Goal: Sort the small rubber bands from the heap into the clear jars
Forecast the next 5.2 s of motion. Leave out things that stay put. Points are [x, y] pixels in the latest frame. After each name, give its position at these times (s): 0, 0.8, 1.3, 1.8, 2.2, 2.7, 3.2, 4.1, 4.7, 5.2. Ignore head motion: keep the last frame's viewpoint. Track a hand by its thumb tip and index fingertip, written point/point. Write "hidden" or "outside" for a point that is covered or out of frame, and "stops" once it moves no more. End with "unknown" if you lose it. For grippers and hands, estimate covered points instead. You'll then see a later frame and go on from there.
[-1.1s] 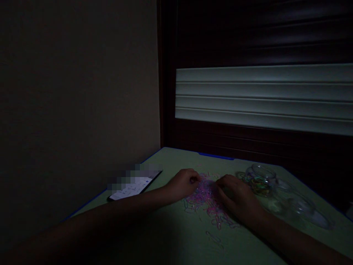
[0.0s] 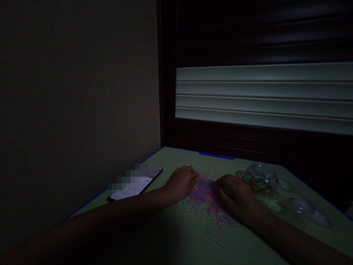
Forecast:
small pinkish-orange rubber band: hidden hidden hidden [199, 172] [207, 172] [214, 181] [214, 181] hidden hidden hidden
left hand: [197, 179]/[198, 181] [196, 177]/[194, 180] [195, 178]/[194, 179] [198, 174]/[199, 174] [206, 177]/[207, 177] [209, 188]/[214, 185] [210, 188]/[213, 185] [208, 186]/[210, 185] [207, 181]/[208, 181] [199, 170]/[201, 174]
right hand: [220, 189]/[216, 190] [220, 189]/[216, 190] [220, 189]/[216, 190] [221, 188]/[217, 189] [223, 185]/[217, 178] [221, 188]/[215, 180] [222, 189]/[216, 186] [269, 160]/[264, 162] [265, 158]/[261, 161] [221, 188]/[216, 188]

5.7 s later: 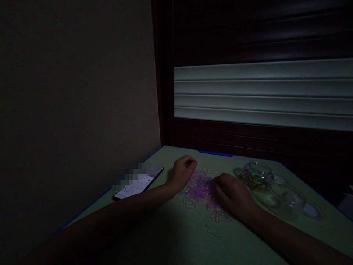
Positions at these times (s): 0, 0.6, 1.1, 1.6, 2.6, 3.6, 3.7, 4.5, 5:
left hand: [194, 163]/[197, 166] [197, 174]/[199, 179] [201, 184]/[200, 186] [199, 189]/[199, 189] [205, 190]/[205, 193] [199, 190]/[201, 191] [198, 189]/[199, 191] [201, 184]/[201, 186] [199, 183]/[201, 183]
right hand: [217, 187]/[213, 187] [222, 179]/[217, 178] [228, 179]/[225, 178] [224, 188]/[225, 192] [230, 187]/[226, 187] stops

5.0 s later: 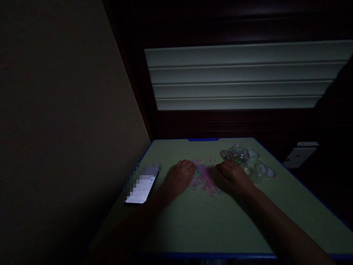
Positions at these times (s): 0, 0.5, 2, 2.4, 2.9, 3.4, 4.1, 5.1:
left hand: [194, 173]/[196, 173] [194, 177]/[196, 178] [199, 176]/[202, 176] [203, 175]/[205, 174] [203, 177]/[207, 175] [205, 178]/[207, 177] stops
right hand: [219, 172]/[217, 172] [212, 178]/[213, 179] [215, 176]/[214, 176] [213, 174]/[208, 171] [211, 175]/[205, 174] [212, 177]/[209, 176] [247, 149]/[245, 147] [220, 168]/[217, 167]

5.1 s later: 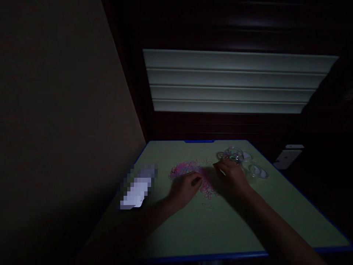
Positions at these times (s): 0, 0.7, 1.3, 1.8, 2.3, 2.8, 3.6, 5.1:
left hand: [201, 180]/[204, 180] [173, 170]/[174, 173] [172, 172]/[174, 173] [174, 172]/[176, 173] [173, 169]/[174, 171] [176, 168]/[180, 164] [199, 175]/[198, 175] [197, 180]/[200, 180]
right hand: [217, 169]/[214, 169] [210, 180]/[210, 181] [210, 179]/[210, 180] [211, 179]/[209, 179] [211, 179]/[211, 179] [211, 179]/[210, 179] [209, 176]/[204, 174] [228, 161]/[224, 157]

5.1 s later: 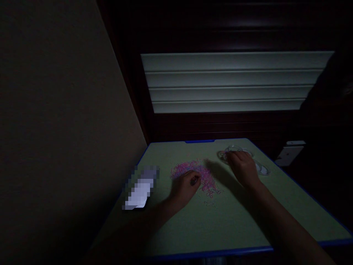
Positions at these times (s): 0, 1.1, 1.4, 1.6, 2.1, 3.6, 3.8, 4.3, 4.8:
empty clear jar: [253, 170] [253, 170] [253, 170] [253, 170] [253, 170] [248, 165] [246, 167] [237, 168] [238, 164]
left hand: [199, 179]/[202, 179] [195, 174]/[197, 173] [187, 164]/[187, 164] [184, 163]/[184, 163] [176, 166]/[177, 169] [182, 168]/[183, 170] stops
right hand: [229, 159]/[225, 155] [226, 162]/[221, 161] [224, 163]/[221, 162] [223, 165]/[219, 165] [224, 166]/[220, 166] [244, 171]/[246, 157] [243, 174]/[241, 158] [237, 177]/[232, 160] [236, 162]/[233, 154]

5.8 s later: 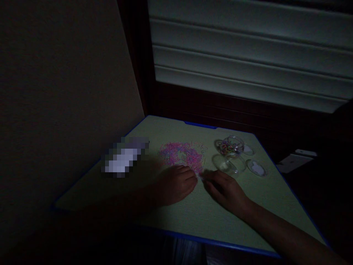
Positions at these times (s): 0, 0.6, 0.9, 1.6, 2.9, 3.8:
small pale purple rubber band: hidden hidden hidden hidden [207, 172] [214, 175]
left hand: [197, 183]/[197, 184] [198, 184]/[198, 186] [199, 185]/[198, 188] [207, 183]/[205, 184] [203, 175]/[204, 176] [207, 179]/[212, 176]
right hand: [210, 183]/[204, 178] [212, 182]/[205, 175] [211, 180]/[204, 175] [217, 181]/[211, 177] [218, 183]/[213, 179] [222, 184]/[218, 176]

